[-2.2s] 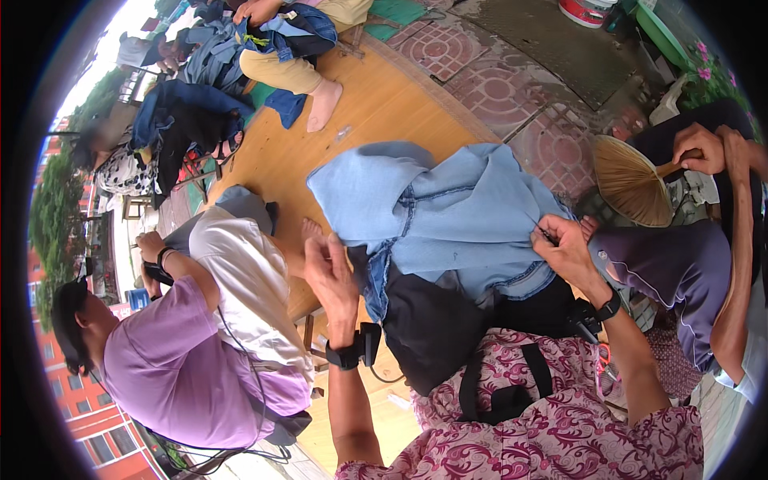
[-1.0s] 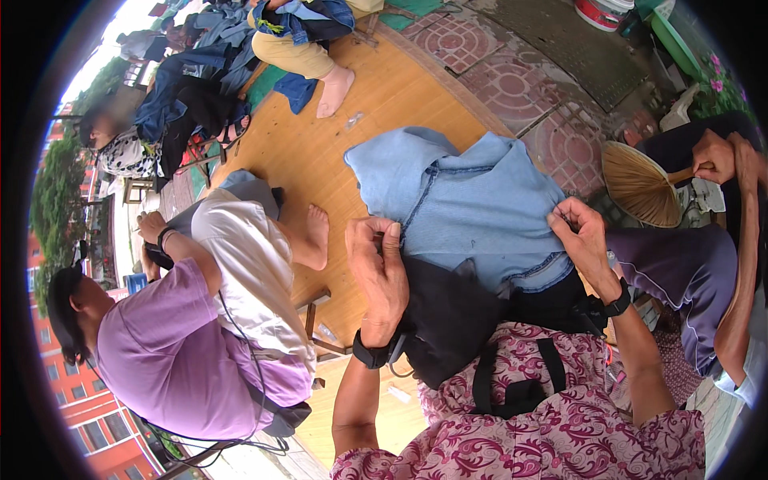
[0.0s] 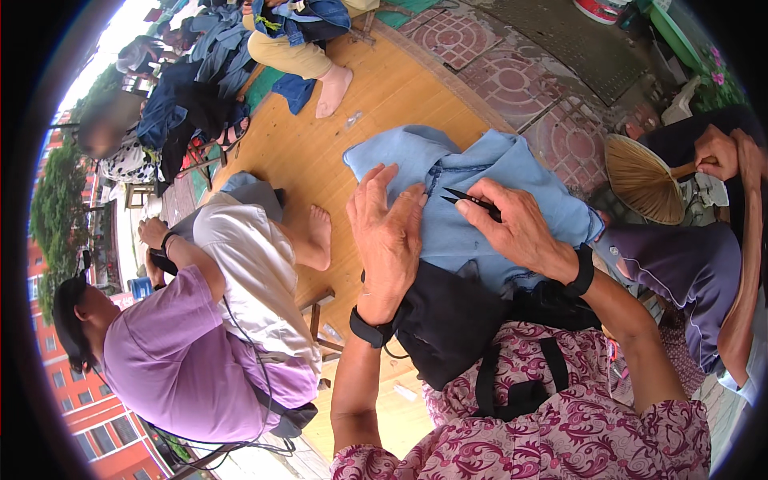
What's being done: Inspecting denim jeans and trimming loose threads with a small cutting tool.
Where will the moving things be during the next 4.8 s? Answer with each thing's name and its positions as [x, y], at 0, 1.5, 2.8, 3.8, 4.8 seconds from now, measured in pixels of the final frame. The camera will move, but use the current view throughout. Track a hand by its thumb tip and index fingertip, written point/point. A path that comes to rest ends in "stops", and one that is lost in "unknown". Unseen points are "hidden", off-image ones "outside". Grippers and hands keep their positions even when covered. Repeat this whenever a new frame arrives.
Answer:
inside-out blue denim jeans: [450, 218] [463, 190] [464, 191] [464, 198] [451, 218]
small black thread snips: [473, 202] [449, 201] [456, 191] [474, 186] [557, 181]
left hand: [419, 202]/[418, 187] [413, 186]/[410, 188] [420, 180]/[414, 184] [427, 180]/[421, 182] [314, 208]/[303, 206]
right hand: [463, 207]/[474, 203] [447, 209]/[469, 202] [450, 199]/[465, 188] [466, 184]/[477, 185] [544, 187]/[550, 172]

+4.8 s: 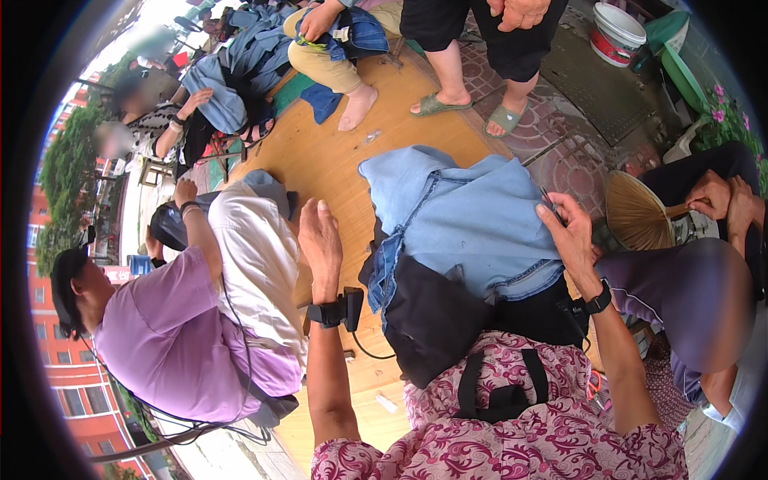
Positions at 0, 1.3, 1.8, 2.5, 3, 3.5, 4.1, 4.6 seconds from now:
inside-out blue denim jeans: [450, 230] [437, 243] [433, 243] [446, 215] [428, 218] [461, 219] [475, 228] [469, 227]
small black thread snips: [551, 205] [546, 192] [560, 205] [437, 265] [438, 273] [586, 216] [589, 258] [586, 237]
left hand: [328, 203]/[317, 201] [356, 298]/[350, 281] [348, 276]/[349, 257] [407, 289]/[402, 275] [434, 292]/[433, 284] [369, 286]/[385, 286] [402, 273]/[367, 239] [391, 287]/[376, 256]
right hand: [538, 209]/[545, 197] [520, 190]/[526, 184] [544, 199]/[551, 191] [427, 271]/[426, 250] [430, 272]/[424, 259] [568, 226]/[567, 234] [576, 254]/[580, 238] [573, 232]/[587, 204]

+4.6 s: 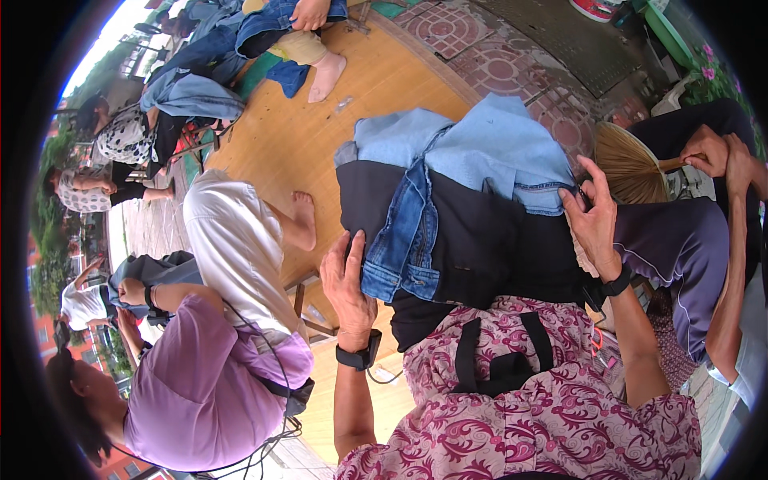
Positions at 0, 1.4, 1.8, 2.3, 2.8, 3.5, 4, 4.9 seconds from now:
inside-out blue denim jeans: [456, 192] [424, 213] [416, 211] [431, 208] [434, 214] [416, 220] [390, 240] [419, 250]
small black thread snips: [581, 196] [539, 230] [517, 236] [516, 231] [550, 152] [570, 158] [410, 375] [415, 335]
left hand: [380, 263]/[361, 232] [368, 223]/[367, 225] [349, 229]/[351, 233] [402, 264]/[398, 255] [403, 279]/[391, 255] [353, 273]/[353, 288] [196, 272]/[225, 284] [348, 238]/[337, 227]
right hand: [567, 191]/[580, 161] [518, 230]/[517, 225] [495, 234]/[494, 230] [497, 233]/[496, 227] [530, 154]/[523, 129] [553, 182]/[560, 173] [413, 393]/[416, 375] [411, 349]/[414, 341]

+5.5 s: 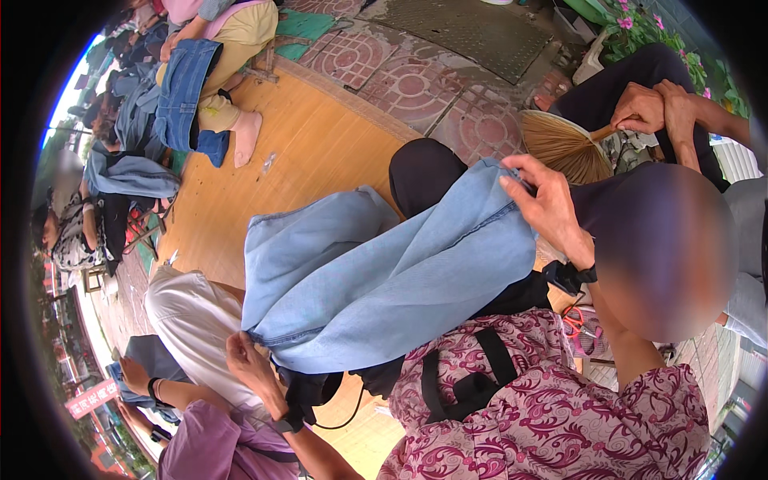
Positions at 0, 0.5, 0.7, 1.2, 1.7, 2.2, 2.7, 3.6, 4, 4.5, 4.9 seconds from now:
inside-out blue denim jeans: [384, 270] [388, 263] [387, 260] [388, 257] [386, 244] [376, 251] [382, 248] [375, 248] [380, 245] [373, 248] [370, 253]
small black thread snips: [523, 180] [512, 132] [486, 163] [543, 104] [551, 195] [513, 188] [544, 178] [536, 131] [517, 182] [525, 153] [495, 199]
left hand: [240, 331]/[246, 334] [356, 325]/[342, 312] [373, 326]/[361, 317] [368, 332]/[364, 325] [248, 345]/[239, 338] [437, 245]/[447, 211] [446, 282]/[457, 268] [457, 255]/[444, 258] [464, 255]/[452, 256] [443, 242]/[432, 236] [407, 232]/[416, 228]
right hand: [503, 182]/[505, 163] [498, 132]/[499, 135] [474, 170]/[484, 170] [533, 97]/[535, 99] [544, 172]/[536, 187] [507, 199]/[509, 187] [521, 177]/[521, 173] [511, 149]/[507, 132] [498, 168]/[504, 167] [517, 162]/[511, 170] [478, 214]/[472, 203]

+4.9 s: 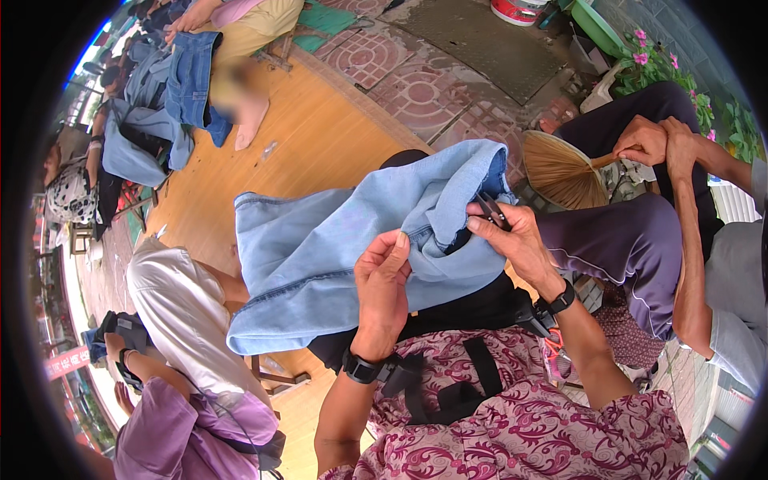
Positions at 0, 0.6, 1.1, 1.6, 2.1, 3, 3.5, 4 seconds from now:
inside-out blue denim jeans: [360, 250] [364, 253] [369, 251] [394, 239] [378, 248] [358, 259] [333, 256] [316, 271]
small black thread snips: [492, 210] [558, 203] [548, 210] [472, 298] [494, 217] [488, 210] [539, 202] [488, 248]
left hand: [401, 232]/[410, 230] [404, 223]/[409, 223] [412, 231]/[408, 224] [429, 291]/[445, 264] [420, 309]/[442, 288] [419, 301]/[437, 273] [370, 276]/[383, 245] [370, 273]/[373, 255]
right hand: [474, 223]/[469, 211] [528, 225]/[523, 221] [511, 236]/[518, 227] [478, 307]/[481, 287] [478, 227]/[482, 209] [480, 220]/[485, 221] [524, 211]/[525, 210] [467, 269]/[457, 234]

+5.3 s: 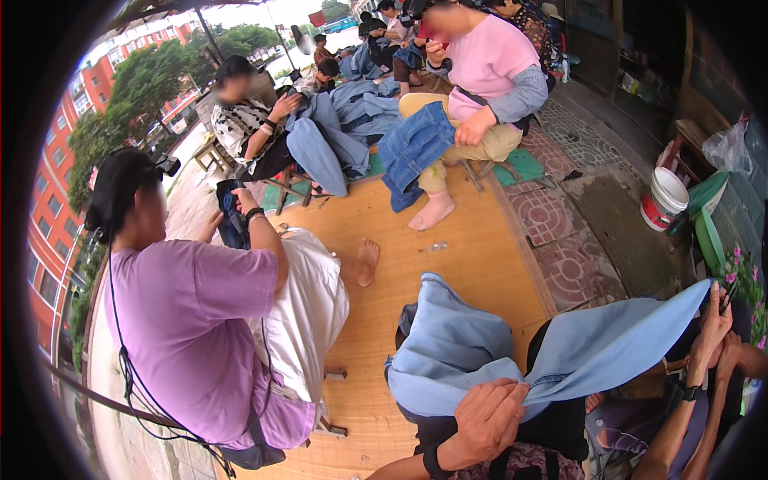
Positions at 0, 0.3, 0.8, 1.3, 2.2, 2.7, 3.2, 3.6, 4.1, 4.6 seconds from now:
inside-out blue denim jeans: [510, 360] [501, 363] [506, 365] [515, 362] [495, 371] [490, 372] [468, 348] [488, 342] [483, 365] [481, 363]
small black thread snips: [725, 300] [615, 341] [572, 386] [617, 353] [550, 391] [565, 390] [630, 265] [663, 283] [560, 373] [516, 355]
left hand: [521, 394]/[522, 376] [542, 403]/[541, 393] [497, 401]/[490, 385] [453, 389]/[448, 386] [402, 402]/[406, 405] [397, 398]/[405, 394] [345, 327]/[345, 319] [354, 339]/[354, 343] [382, 379]/[395, 377] [403, 409]/[403, 395]
right hand: [710, 286]/[707, 292] [607, 347]/[608, 334] [557, 392]/[564, 380] [601, 351]/[609, 343] [550, 391]/[548, 370] [554, 387]/[556, 377] [616, 268]/[616, 257] [650, 281]/[651, 270] [545, 368]/[546, 359] [505, 367]/[504, 368]

